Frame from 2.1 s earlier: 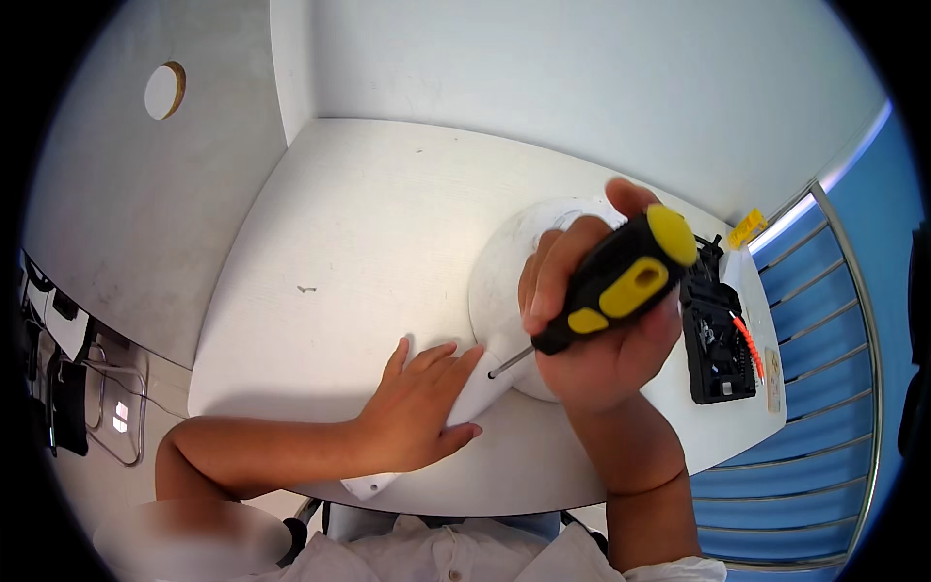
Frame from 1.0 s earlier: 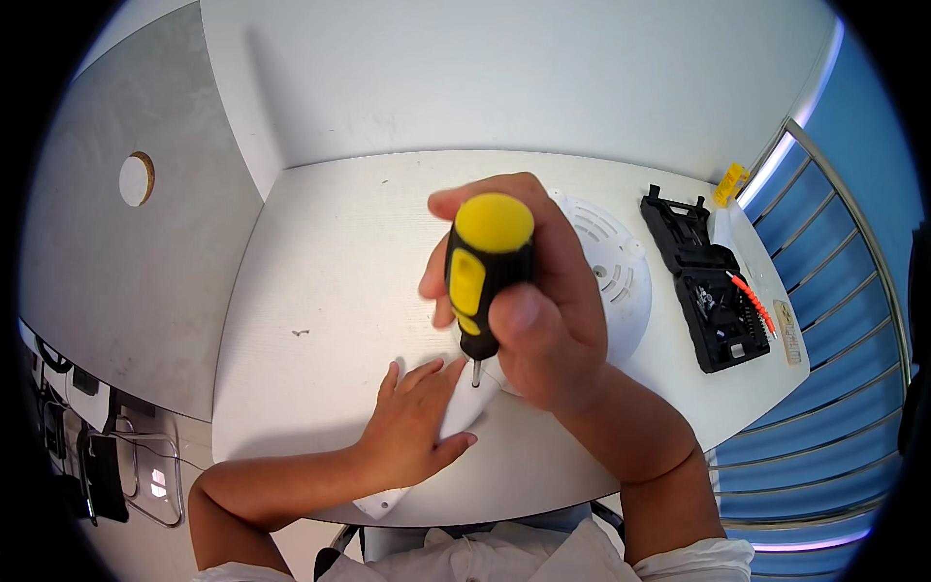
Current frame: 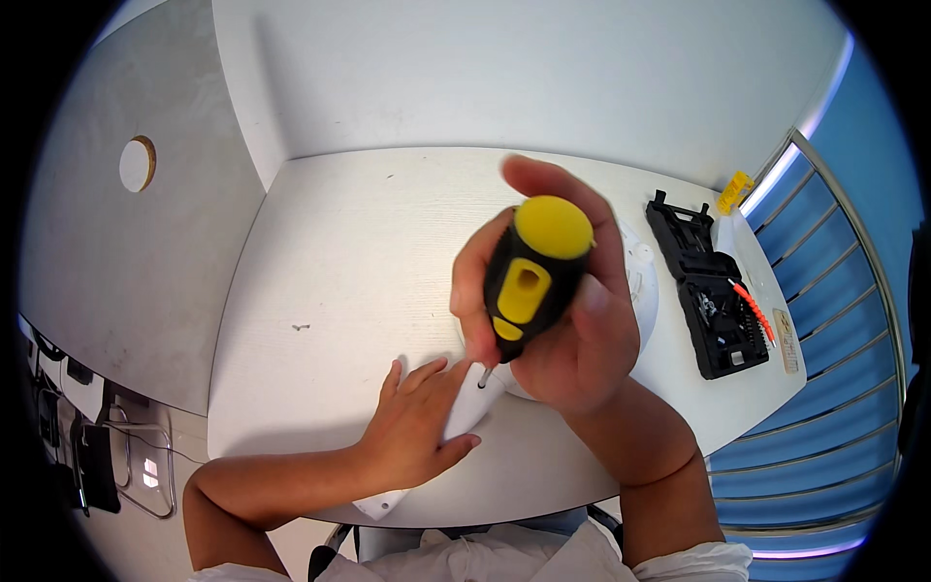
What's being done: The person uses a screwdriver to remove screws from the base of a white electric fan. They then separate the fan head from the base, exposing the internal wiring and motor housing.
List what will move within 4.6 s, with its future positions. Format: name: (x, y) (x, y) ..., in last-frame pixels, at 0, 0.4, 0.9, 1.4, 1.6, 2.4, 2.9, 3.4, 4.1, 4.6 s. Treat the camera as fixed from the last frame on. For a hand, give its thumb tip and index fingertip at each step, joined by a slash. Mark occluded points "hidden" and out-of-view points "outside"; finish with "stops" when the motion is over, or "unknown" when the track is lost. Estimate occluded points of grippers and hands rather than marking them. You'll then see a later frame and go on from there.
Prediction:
black and yellow screwdriver: (529, 284) (503, 280) (549, 296) (527, 270) (539, 282) (523, 280) (507, 282) (522, 299) (532, 274) (520, 279)
right hand: (592, 271)/(502, 158) (580, 272)/(470, 168) (614, 287)/(521, 188) (630, 257)/(515, 163) (549, 333)/(528, 184) (622, 245)/(510, 165) (616, 297)/(483, 183) (561, 362)/(504, 204) (630, 246)/(524, 155) (626, 286)/(508, 173)

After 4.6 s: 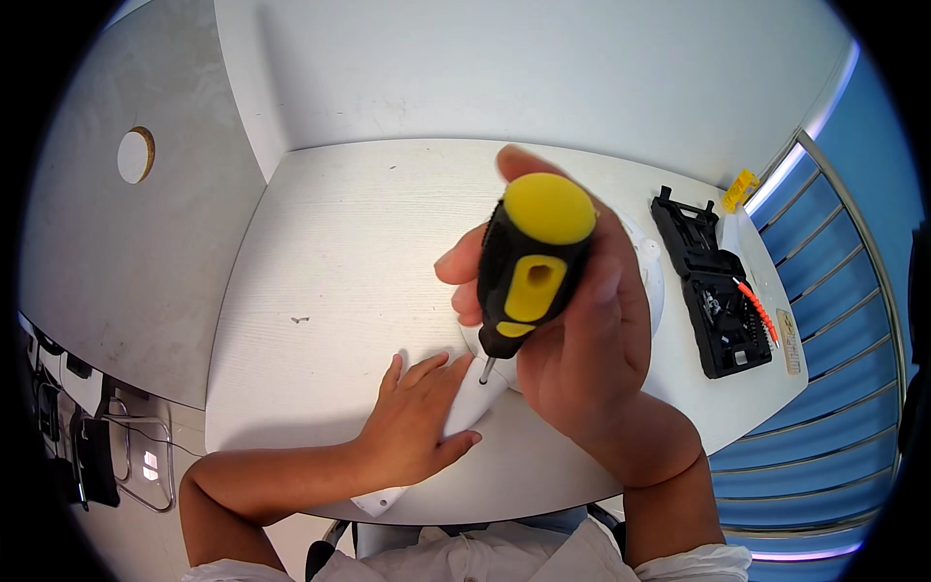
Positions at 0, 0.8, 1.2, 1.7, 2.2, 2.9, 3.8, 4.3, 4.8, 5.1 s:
black and yellow screwdriver: (528, 272) (567, 285) (524, 266) (534, 263) (558, 265) (547, 259) (564, 280) (572, 279) (550, 272) (565, 290)
right hand: (643, 282)/(516, 160) (674, 312)/(557, 143) (623, 275)/(539, 157) (589, 291)/(558, 155) (591, 312)/(563, 166) (648, 262)/(546, 159) (639, 335)/(540, 159) (646, 352)/(527, 173) (681, 298)/(503, 147) (651, 371)/(508, 161)

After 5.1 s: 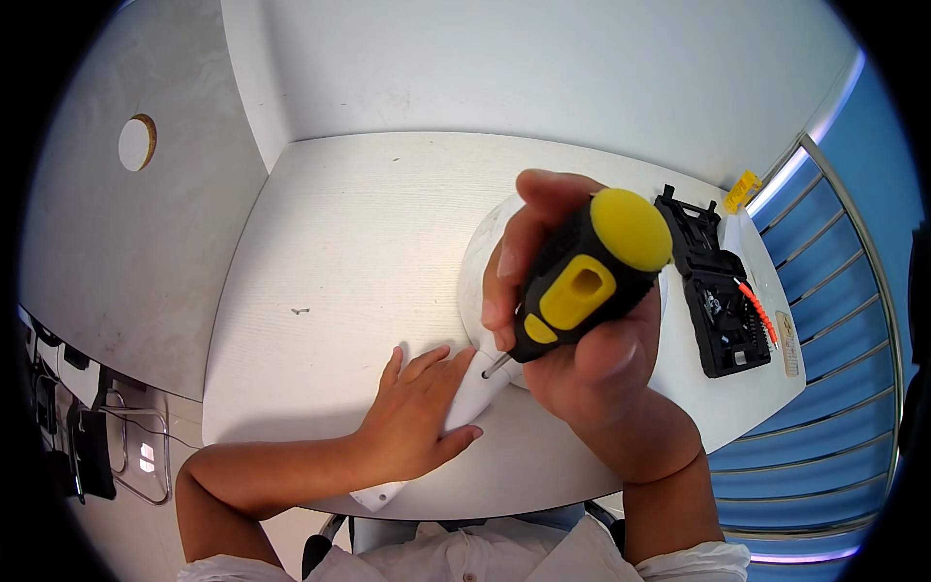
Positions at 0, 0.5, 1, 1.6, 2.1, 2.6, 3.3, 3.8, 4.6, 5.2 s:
black and yellow screwdriver: (579, 282) (607, 285) (590, 280) (592, 293) (595, 257) (592, 280) (580, 249) (566, 240) (535, 245) (518, 243)
right hand: (670, 364)/(520, 153) (712, 346)/(552, 136) (680, 334)/(555, 134) (710, 355)/(570, 156) (695, 282)/(594, 139) (713, 302)/(535, 157) (698, 271)/(545, 128) (679, 227)/(560, 145) (593, 263)/(535, 146) (585, 280)/(519, 149)

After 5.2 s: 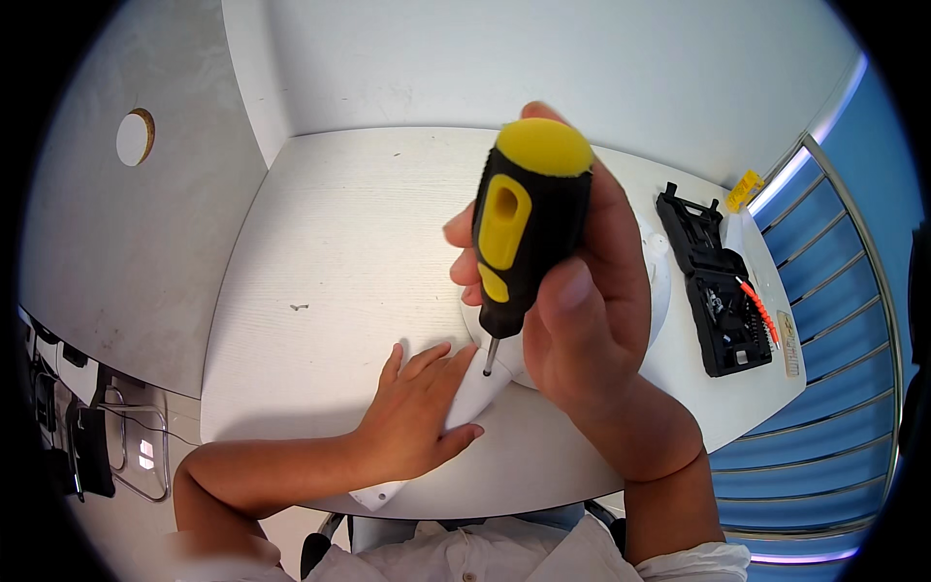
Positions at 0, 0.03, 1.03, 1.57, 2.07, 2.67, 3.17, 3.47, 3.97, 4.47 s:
black and yellow screwdriver: (524, 236) (521, 236) (555, 227) (541, 227) (552, 229) (556, 237) (556, 224) (561, 227) (553, 239) (590, 245)
right hand: (595, 274)/(524, 141) (602, 268)/(527, 139) (526, 291)/(528, 136) (596, 250)/(551, 132) (616, 255)/(561, 141) (626, 259)/(558, 157) (633, 231)/(557, 146) (536, 267)/(545, 155) (557, 299)/(534, 152) (655, 260)/(578, 158)

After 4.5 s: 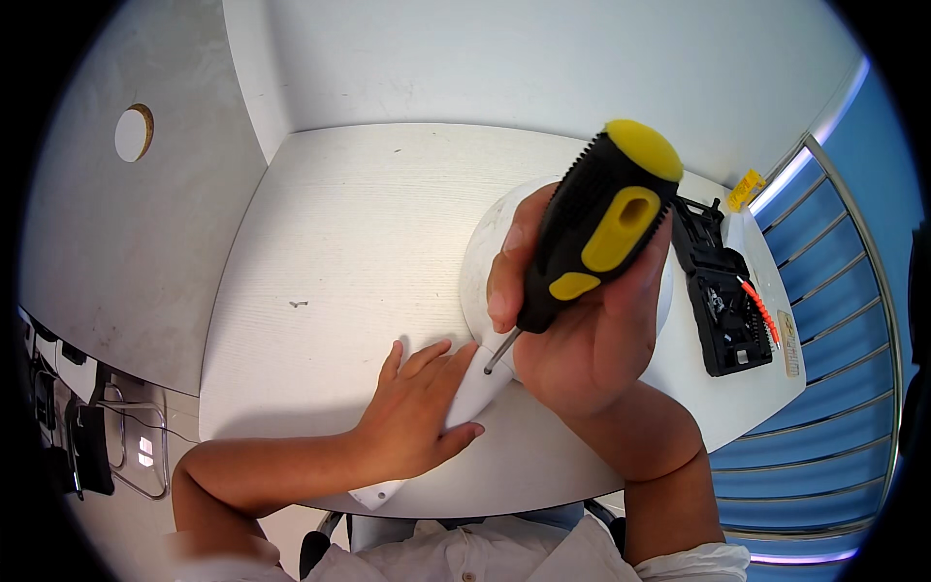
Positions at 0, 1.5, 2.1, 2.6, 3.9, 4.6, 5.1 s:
black and yellow screwdriver: (594, 240) (795, 255) (816, 274) (843, 280) (869, 320) stops
white round appliance with handle: (554, 287) (554, 287) (554, 287) (554, 287) (612, 294) (578, 274) (555, 291)
right hand: (660, 256)/(582, 152) (862, 255)/(838, 164) (886, 277)/(878, 214) (899, 294)/(898, 235) (901, 344)/(904, 309) stops

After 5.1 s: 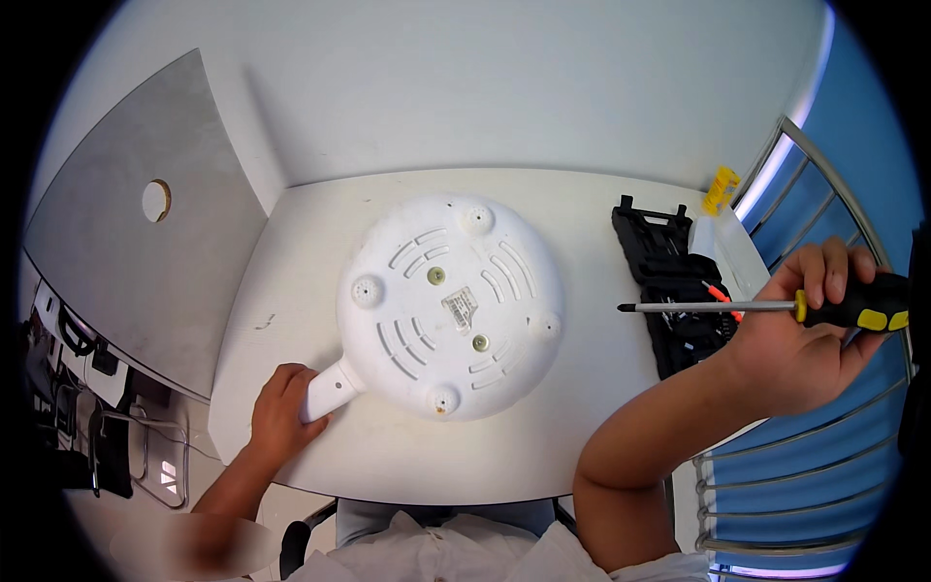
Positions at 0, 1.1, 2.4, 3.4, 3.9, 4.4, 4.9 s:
black and yellow screwdriver: (812, 306) (811, 303) (573, 207) (526, 203) (506, 186) (516, 182) (506, 185)
white round appliance with handle: (445, 310) (442, 320) (449, 348) (449, 353) (437, 355) stops
left hand: (324, 418)/(314, 376) (329, 425)/(318, 383) (327, 430)/(323, 392) (328, 433)/(325, 393) (344, 424)/(330, 360) (465, 304)/(463, 267) (467, 306)/(462, 271)
right hand: (877, 329)/(874, 276) (876, 325)/(871, 277) (684, 181)/(560, 107) (621, 162)/(507, 117) (575, 132)/(491, 130) (600, 150)/(472, 103) (573, 135)/(460, 113)

